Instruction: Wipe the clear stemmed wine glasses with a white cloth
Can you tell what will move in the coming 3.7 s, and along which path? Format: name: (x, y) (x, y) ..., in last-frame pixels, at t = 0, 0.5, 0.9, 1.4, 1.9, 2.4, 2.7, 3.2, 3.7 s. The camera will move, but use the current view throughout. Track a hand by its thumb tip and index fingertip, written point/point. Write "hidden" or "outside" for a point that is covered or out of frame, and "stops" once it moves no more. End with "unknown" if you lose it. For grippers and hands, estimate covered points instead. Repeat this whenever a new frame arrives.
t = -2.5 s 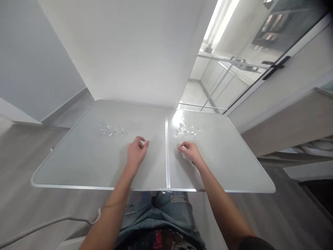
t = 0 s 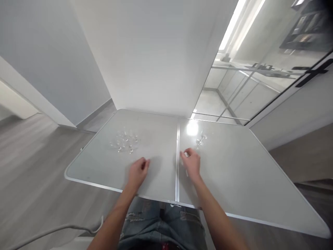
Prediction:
white cloth: (186, 156) (199, 151) (162, 150) (165, 147) (185, 147) (185, 148) (185, 148) (178, 151) (181, 152)
clear stemmed wine glass: (200, 140) (197, 136) (156, 137) (150, 138) stops
left hand: (148, 161)/(145, 167) (196, 185)/(192, 185) (195, 204)/(188, 199) (198, 185)/(188, 185) (183, 159)/(178, 162) (184, 159)/(179, 162) (181, 158)/(177, 160) (176, 148)/(175, 149) (174, 145)/(173, 145)
right hand: (181, 152)/(183, 152) (193, 136)/(193, 137) (154, 142)/(153, 144) (161, 144)/(160, 142) (182, 142)/(182, 145) (183, 143)/(182, 146) (183, 142)/(183, 146) (181, 148)/(178, 141) (183, 143)/(180, 144)

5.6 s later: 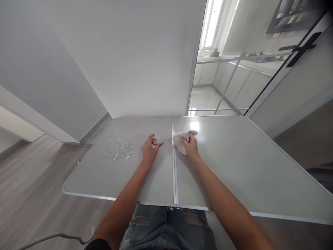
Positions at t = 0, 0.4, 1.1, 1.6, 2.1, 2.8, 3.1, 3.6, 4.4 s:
clear stemmed wine glass: (156, 142) (167, 147) (166, 147) (168, 148) (167, 148) (167, 146) (169, 145) (172, 143) (165, 139)
left hand: (161, 143)/(155, 136) (169, 152)/(165, 143) (171, 153)/(166, 144) (170, 154)/(166, 144) (170, 153)/(166, 144) (170, 152)/(164, 146) (167, 149)/(166, 143) (165, 149)/(167, 146) (162, 144)/(163, 150)

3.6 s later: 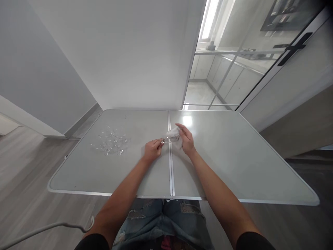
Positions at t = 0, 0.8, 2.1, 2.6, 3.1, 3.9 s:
white cloth: (174, 135) (169, 133) (172, 125) (168, 137) (166, 128) (167, 135)
clear stemmed wine glass: (169, 138) (161, 133) (166, 136) (168, 137) (163, 134) (166, 135)
left hand: (162, 143)/(164, 141) (159, 138)/(159, 145) (162, 141)/(161, 148) (164, 143)/(163, 149) (160, 139)/(158, 147) (163, 141)/(163, 144)
right hand: (184, 129)/(181, 123) (177, 132)/(173, 126) (172, 138)/(167, 133) (176, 131)/(174, 132) (164, 144)/(161, 142) (173, 133)/(169, 130)

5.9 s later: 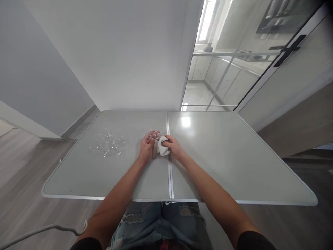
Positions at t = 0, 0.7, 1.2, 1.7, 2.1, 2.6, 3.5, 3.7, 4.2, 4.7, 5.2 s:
white cloth: (163, 146) (164, 146) (163, 146) (164, 146) (164, 147) (164, 147) (177, 131) (165, 138) (170, 137) (164, 138) (163, 139)
clear stemmed wine glass: (155, 137) (155, 137) (155, 137) (155, 137) (155, 137) (155, 137) (154, 138) (154, 137) (151, 140) (151, 142) (151, 143)
left hand: (154, 139)/(154, 132) (155, 140)/(156, 132) (156, 140)/(156, 132) (156, 140)/(156, 133) (156, 141)/(156, 133) (155, 140)/(156, 133) (155, 140)/(149, 130) (158, 141)/(149, 131) (158, 140)/(155, 139) (160, 140)/(157, 140) (161, 141)/(158, 140)
right hand: (163, 142)/(161, 142) (162, 144)/(161, 143) (162, 145)/(161, 142) (161, 145)/(161, 144) (161, 145)/(161, 144) (163, 139)/(162, 143) (180, 130)/(179, 130) (171, 134)/(169, 133) (172, 133)/(172, 132) (167, 135)/(165, 134) (168, 135)/(165, 134)

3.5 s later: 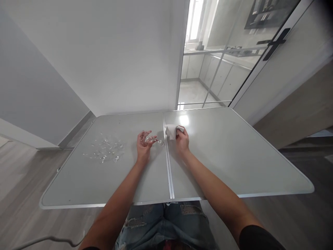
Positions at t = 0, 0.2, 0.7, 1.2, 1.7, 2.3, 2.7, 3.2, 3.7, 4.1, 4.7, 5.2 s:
white cloth: (173, 131) (161, 139) (166, 138) (160, 140) stops
clear stemmed wine glass: (150, 140) (150, 139) (147, 142) (148, 144) (148, 146) (145, 143) (145, 143) (147, 145) stops
left hand: (151, 142)/(145, 132) (153, 143)/(144, 133) (154, 141)/(152, 141) stops
right hand: (175, 130)/(174, 130) (166, 135)/(165, 134) (168, 134)/(168, 132) (163, 136)/(161, 135) stops

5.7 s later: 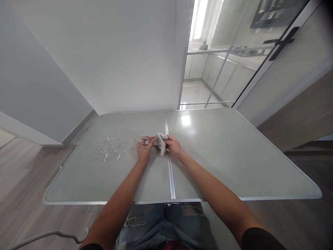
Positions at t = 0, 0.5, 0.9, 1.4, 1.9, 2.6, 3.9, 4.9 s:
white cloth: (161, 142) (162, 140) (162, 141) (159, 134) (163, 144) (166, 146) (164, 136) (165, 140)
left hand: (155, 139)/(151, 141) (155, 139)/(151, 141) (156, 139)/(152, 141) (154, 140)/(150, 140) (159, 143)/(156, 142) (162, 145)/(158, 144) (157, 142)/(153, 141) (156, 139)/(152, 137)
right hand: (163, 139)/(161, 139) (165, 139)/(163, 138) (165, 139)/(163, 138) (160, 147)/(155, 140) (162, 138)/(159, 139) (164, 135)/(161, 143) (159, 143)/(158, 137) (162, 141)/(165, 146)

